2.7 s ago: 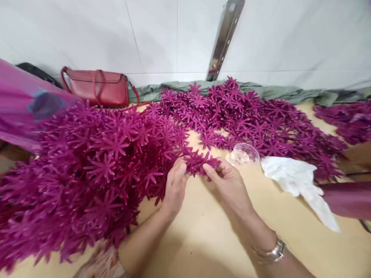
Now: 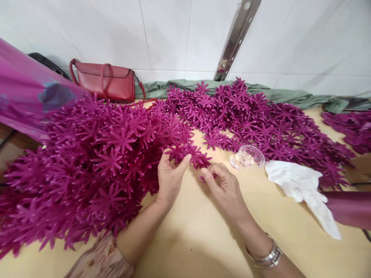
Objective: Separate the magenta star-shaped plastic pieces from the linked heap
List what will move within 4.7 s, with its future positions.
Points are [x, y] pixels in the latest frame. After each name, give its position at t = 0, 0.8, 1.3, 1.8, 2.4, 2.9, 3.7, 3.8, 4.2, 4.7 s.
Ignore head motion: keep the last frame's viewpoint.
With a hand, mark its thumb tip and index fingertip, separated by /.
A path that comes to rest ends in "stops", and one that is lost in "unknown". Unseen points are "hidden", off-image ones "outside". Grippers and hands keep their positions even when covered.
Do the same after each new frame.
magenta star-flower sprig: [191, 156] [195, 160] [193, 160] [193, 153] [196, 155] [185, 160] [200, 162] [201, 166] [203, 171] [181, 162]
left hand: [194, 155]/[183, 149] [184, 151]/[187, 153] [198, 159]/[192, 162] [167, 151]/[181, 146] [170, 136]/[168, 136] [175, 144]/[177, 146] [191, 160]/[188, 140] [198, 165]/[195, 155] [205, 174]/[200, 174] [173, 160]/[172, 152]
right hand: [201, 169]/[205, 181] [209, 166]/[208, 172] [201, 149]/[198, 151] [205, 145]/[204, 141] [202, 156]/[202, 152] [186, 153]/[185, 140] [207, 155]/[206, 150] [206, 159]/[205, 154] [216, 157]/[210, 154] [190, 163]/[182, 158]

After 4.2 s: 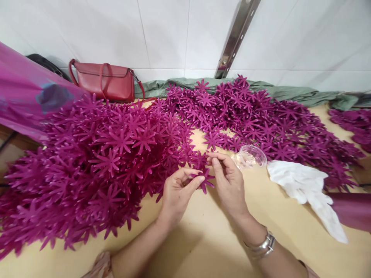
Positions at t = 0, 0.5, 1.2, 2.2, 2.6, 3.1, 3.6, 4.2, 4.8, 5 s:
magenta star-flower sprig: [202, 171] [179, 163] [189, 162] [194, 165] [194, 160] [191, 169] [200, 167] [202, 167] [195, 169] [199, 168]
left hand: [204, 175]/[199, 175] [171, 161]/[171, 153] [186, 166]/[186, 160] [191, 164]/[193, 168] [186, 162]/[189, 167] [190, 167]/[185, 175] [187, 164]/[189, 167] [192, 175]/[188, 164] [186, 170]/[178, 155] [184, 166]/[179, 153]
right hand: [216, 158]/[209, 154] [189, 164]/[181, 159] [203, 149]/[193, 145] [205, 157]/[203, 158] [206, 157]/[206, 145] [191, 170]/[189, 166] [215, 151]/[211, 148] [209, 152]/[209, 151] [206, 158]/[200, 161] [197, 167]/[200, 153]

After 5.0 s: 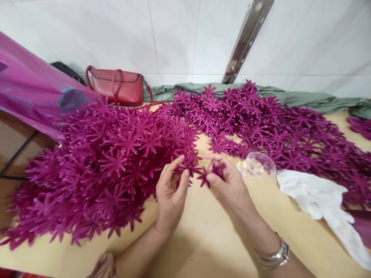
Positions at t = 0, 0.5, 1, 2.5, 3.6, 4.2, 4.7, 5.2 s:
magenta star-flower sprig: [203, 173] [202, 175] [204, 172] [198, 174] [198, 180] [200, 177] [207, 173] [203, 178]
left hand: [188, 170]/[184, 157] [197, 174]/[185, 179] [186, 167]/[186, 170] [195, 171]/[184, 166] [195, 171]/[190, 183] [176, 172]/[176, 161] [188, 181]/[191, 171] [198, 171]/[198, 166]
right hand: [202, 172]/[205, 158] [194, 180]/[198, 164] [214, 158]/[213, 163] [209, 163]/[204, 158] [208, 165]/[203, 159] [210, 163]/[209, 173] [213, 162]/[214, 146] [204, 168]/[207, 165]

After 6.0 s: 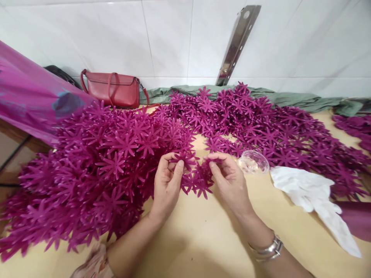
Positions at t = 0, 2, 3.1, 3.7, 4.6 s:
left hand: [183, 160]/[181, 156] [187, 166]/[196, 173] [180, 168]/[182, 157] [189, 166]/[185, 167] [190, 163]/[182, 163]
right hand: [209, 162]/[208, 157] [214, 158]/[211, 165] [207, 159]/[204, 163] [209, 160]/[205, 164] [208, 160]/[204, 156]

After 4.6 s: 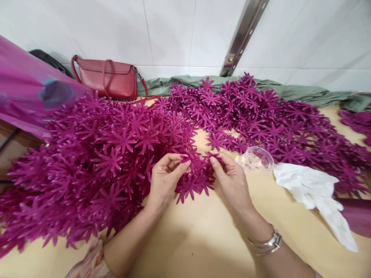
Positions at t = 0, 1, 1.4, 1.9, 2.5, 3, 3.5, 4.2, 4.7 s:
magenta star-flower sprig: [195, 175] [192, 177] [195, 174] [176, 149] hidden hidden hidden hidden hidden
magenta star-flower sprig: [221, 141] [221, 141] [221, 141] [221, 141] [221, 141] [216, 149] [229, 149] [198, 163] [198, 166]
small clear plastic cup: [256, 161] [256, 161] [251, 164] [277, 171] [293, 173] [293, 173] [293, 173] [293, 173] [285, 168]
left hand: [192, 160]/[183, 160] [186, 172]/[186, 162] [224, 206]/[235, 196] [194, 166]/[192, 151] [194, 178]/[197, 162] [174, 152]/[180, 137] [205, 173]/[200, 156] [198, 172]/[194, 154] [191, 165]/[201, 159]
right hand: [210, 157]/[207, 152] [198, 167]/[193, 154] [241, 157]/[245, 142] [256, 162]/[266, 144] [212, 159]/[210, 150] [222, 155]/[213, 146] [244, 147]/[231, 147] [233, 173]/[229, 162] [265, 159]/[278, 178]

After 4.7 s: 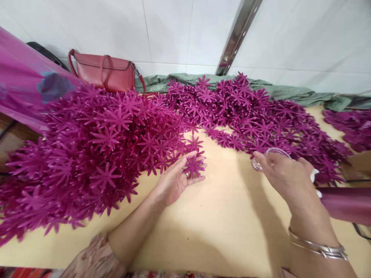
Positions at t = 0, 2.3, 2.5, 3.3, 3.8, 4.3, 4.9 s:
magenta star-flower sprig: [193, 158] [192, 150] [193, 153] [193, 152] [188, 149] [181, 152] [189, 157]
left hand: [186, 156]/[196, 152] [185, 159]/[188, 146] [182, 154]/[190, 143] [193, 162]/[192, 152] [182, 155]/[178, 150] [178, 155]/[169, 152] [190, 162]/[182, 154]
right hand: [254, 152]/[265, 168] [278, 157]/[270, 160] [205, 180]/[203, 156] [224, 154]/[222, 139] [207, 151]/[202, 141] [197, 148]/[191, 142] [191, 153]/[190, 160]

